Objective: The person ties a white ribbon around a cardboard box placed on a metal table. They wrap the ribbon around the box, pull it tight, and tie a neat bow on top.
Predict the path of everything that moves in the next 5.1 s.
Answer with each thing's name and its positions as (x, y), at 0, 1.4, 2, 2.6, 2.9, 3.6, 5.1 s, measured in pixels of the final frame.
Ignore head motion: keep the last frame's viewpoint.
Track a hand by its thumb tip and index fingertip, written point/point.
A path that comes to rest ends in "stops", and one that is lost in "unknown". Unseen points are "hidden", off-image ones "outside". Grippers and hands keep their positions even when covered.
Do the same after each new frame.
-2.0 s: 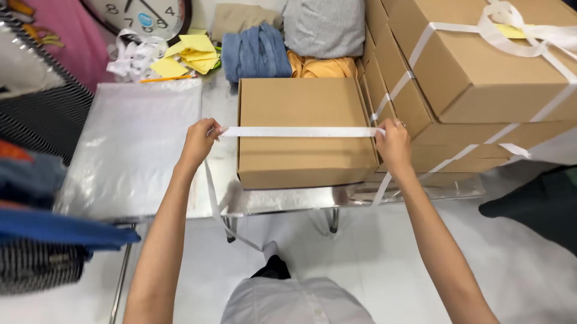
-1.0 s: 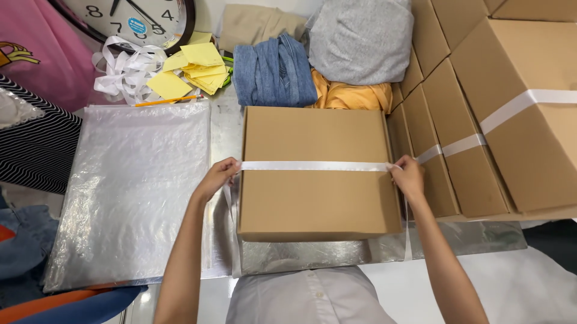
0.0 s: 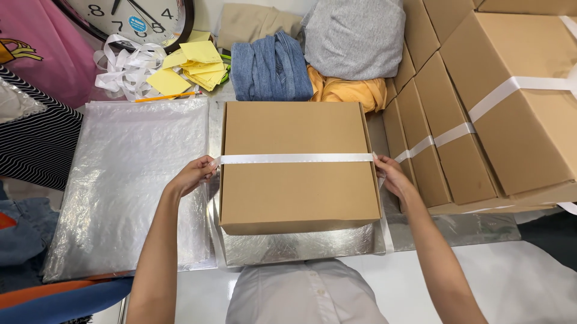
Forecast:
brown cardboard box: (298, 166) (320, 147) (311, 90) (316, 89) (318, 92) (311, 86) (311, 86)
long white ribbon: (297, 158) (307, 114) (370, 159) (381, 162) (371, 162) (302, 149) (301, 136)
left hand: (217, 163)/(217, 167) (225, 147)/(232, 147) (223, 123)/(226, 123) (223, 128)/(227, 125) (226, 130)/(229, 127) (301, 144)/(303, 142) (302, 126)/(307, 128)
right hand: (372, 156)/(373, 157) (393, 147)/(384, 148) (388, 115)/(384, 121) (389, 121)/(388, 123) (386, 125)/(387, 128) (314, 136)/(311, 134) (310, 123)/(306, 123)

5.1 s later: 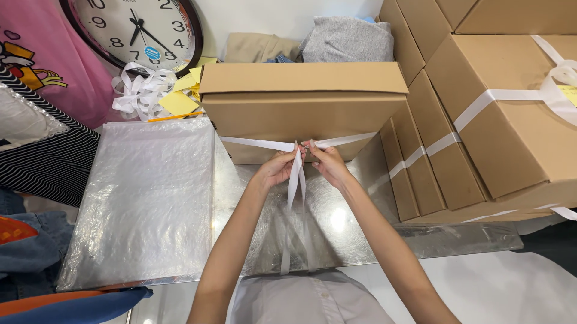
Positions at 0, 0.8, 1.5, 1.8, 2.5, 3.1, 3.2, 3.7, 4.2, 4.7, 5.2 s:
long white ribbon: (298, 153) (302, 147) (301, 146) (300, 144) (305, 136) (304, 136) (303, 135) (301, 139) stops
left hand: (299, 144)/(304, 146) (306, 140)/(297, 150) (303, 140)/(294, 149) (301, 141)/(298, 143) (297, 158)/(297, 137) (297, 140)/(296, 138) (295, 139)/(295, 137) (294, 133)/(301, 136) (294, 140)/(299, 135) (295, 135)/(301, 135) (295, 135)/(302, 135)
right hand: (306, 141)/(303, 141) (337, 162)/(339, 163) (303, 146)/(303, 148) (304, 145)/(304, 139) (306, 133)/(305, 133) (308, 131)/(306, 133) (308, 130)/(306, 132) (306, 137)/(307, 139) (307, 142)/(307, 142) (308, 150)/(306, 151) (309, 146)/(307, 148)

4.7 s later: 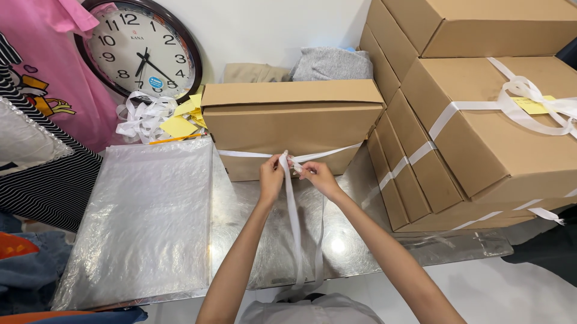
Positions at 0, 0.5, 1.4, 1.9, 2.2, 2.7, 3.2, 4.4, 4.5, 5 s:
brown cardboard box: (291, 126) (291, 126) (291, 126) (295, 129) (295, 128) (293, 128) (293, 132) (299, 136) (299, 137) (282, 145)
long white ribbon: (289, 160) (290, 159) (300, 157) (295, 160) (298, 160) (298, 159) (297, 161) (309, 166) (310, 166) (297, 174)
left hand: (284, 155)/(290, 155) (285, 155)/(291, 155) (296, 138)/(307, 134) (299, 107)/(306, 107) (297, 113)/(307, 107) (303, 108)/(308, 101) (293, 94)/(290, 91) (313, 150)/(302, 102) (313, 146)/(303, 104) (288, 156)/(283, 109)
right hand: (298, 169)/(297, 170) (298, 165)/(297, 167) (293, 174)/(290, 176) (294, 179)/(293, 176) (295, 181)/(291, 177) (296, 176)/(291, 173) (294, 175)/(292, 175) (311, 185)/(311, 182) (319, 190)/(319, 188) (329, 199)/(326, 195)

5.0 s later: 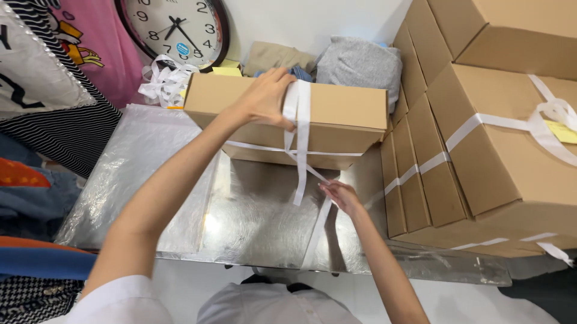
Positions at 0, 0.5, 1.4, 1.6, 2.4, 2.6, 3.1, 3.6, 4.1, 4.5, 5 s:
brown cardboard box: (288, 119) (236, 124) (207, 221) (210, 224) (244, 207) (252, 201) (287, 178) stops
long white ribbon: (299, 153) (239, 159) (232, 200) (236, 205) (252, 190) (257, 184) (285, 171) (297, 178) (299, 180) (302, 181) (297, 182)
left hand: (292, 130)/(296, 83) (216, 156)/(204, 100) (148, 251)/(149, 226) (151, 256)/(158, 237) (217, 253)/(231, 234) (232, 247)/(243, 227) (285, 226)/(294, 214) (299, 234)/(298, 219) (300, 212)/(296, 204) (299, 200)/(300, 195) (296, 172)/(292, 166)
right hand: (328, 186)/(326, 182) (326, 176)/(327, 172) (294, 169)/(294, 163) (289, 153)/(290, 149) (272, 124)/(275, 116) (289, 123)/(291, 115) (280, 181)/(279, 168) (293, 206)/(293, 199) (299, 208)/(301, 200) (306, 206)/(307, 198) (300, 207)/(299, 202)

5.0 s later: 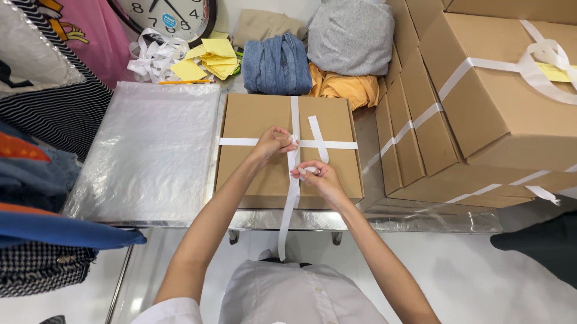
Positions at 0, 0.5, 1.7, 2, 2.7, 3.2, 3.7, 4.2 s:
long white ribbon: (295, 147) (292, 143) (286, 142) (285, 142) (283, 143) (281, 142) (284, 140) (278, 142)
left hand: (293, 139)/(289, 134) (290, 125)/(291, 126) (286, 123)/(282, 117) (292, 130)/(287, 116) (286, 132)/(286, 116) (285, 130)/(284, 116) (279, 125)/(274, 120) (275, 134)/(269, 123)
right hand: (299, 169)/(298, 164) (302, 159)/(300, 157) (299, 160)/(297, 155) (280, 159)/(277, 155) (301, 141)/(297, 131) (273, 131)/(270, 141) (315, 144)/(320, 138) (331, 142)/(331, 121)

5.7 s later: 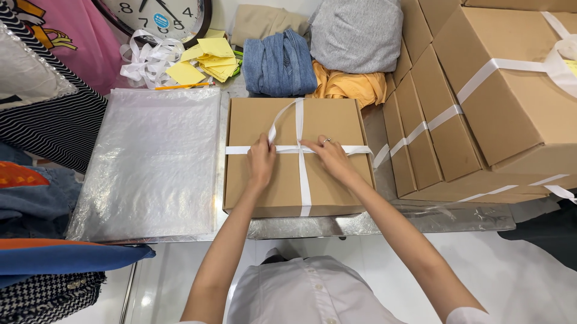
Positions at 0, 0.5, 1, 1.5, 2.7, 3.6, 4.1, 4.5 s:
left hand: (270, 147)/(268, 148) (200, 141)/(197, 139) (285, 144)/(286, 142) (273, 146)/(271, 160) (279, 137)/(279, 140) (283, 131)/(275, 117) (195, 120)/(187, 113) (284, 151)/(285, 137)

